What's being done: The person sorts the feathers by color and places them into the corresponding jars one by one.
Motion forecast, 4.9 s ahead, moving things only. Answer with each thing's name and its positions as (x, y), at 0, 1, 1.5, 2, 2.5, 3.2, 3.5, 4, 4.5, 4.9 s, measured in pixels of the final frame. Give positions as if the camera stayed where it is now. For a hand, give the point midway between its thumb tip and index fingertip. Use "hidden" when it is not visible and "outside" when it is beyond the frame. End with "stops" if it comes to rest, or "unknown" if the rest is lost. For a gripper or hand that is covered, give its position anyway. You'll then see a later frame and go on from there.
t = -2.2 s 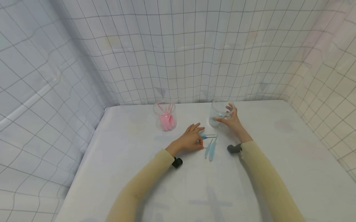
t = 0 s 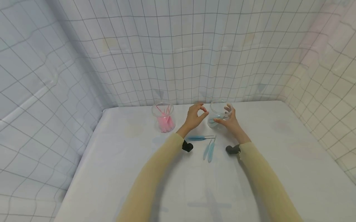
light blue feather: (196, 136) hidden hidden (211, 107) hidden hidden hidden hidden hidden hidden
left hand: (201, 113) (201, 138) (200, 124) (208, 96) (217, 92) (198, 114) (201, 132) (200, 138) (199, 136) (199, 122)

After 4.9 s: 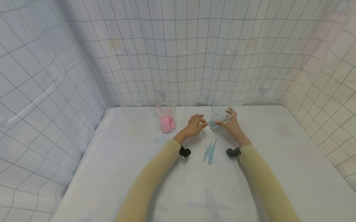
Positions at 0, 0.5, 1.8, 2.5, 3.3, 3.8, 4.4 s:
left hand: (201, 124) (217, 96) (202, 122) (204, 143) (200, 142) (206, 114) (221, 94)

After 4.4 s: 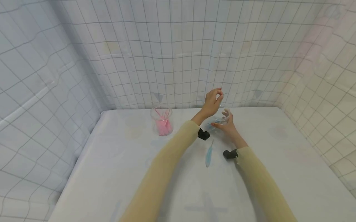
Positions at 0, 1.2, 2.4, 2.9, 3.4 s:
broad light blue feather: (209, 155) (209, 155) (208, 125) (216, 108) hidden
left hand: (217, 96) (204, 141) (199, 123) (214, 98) (218, 111)

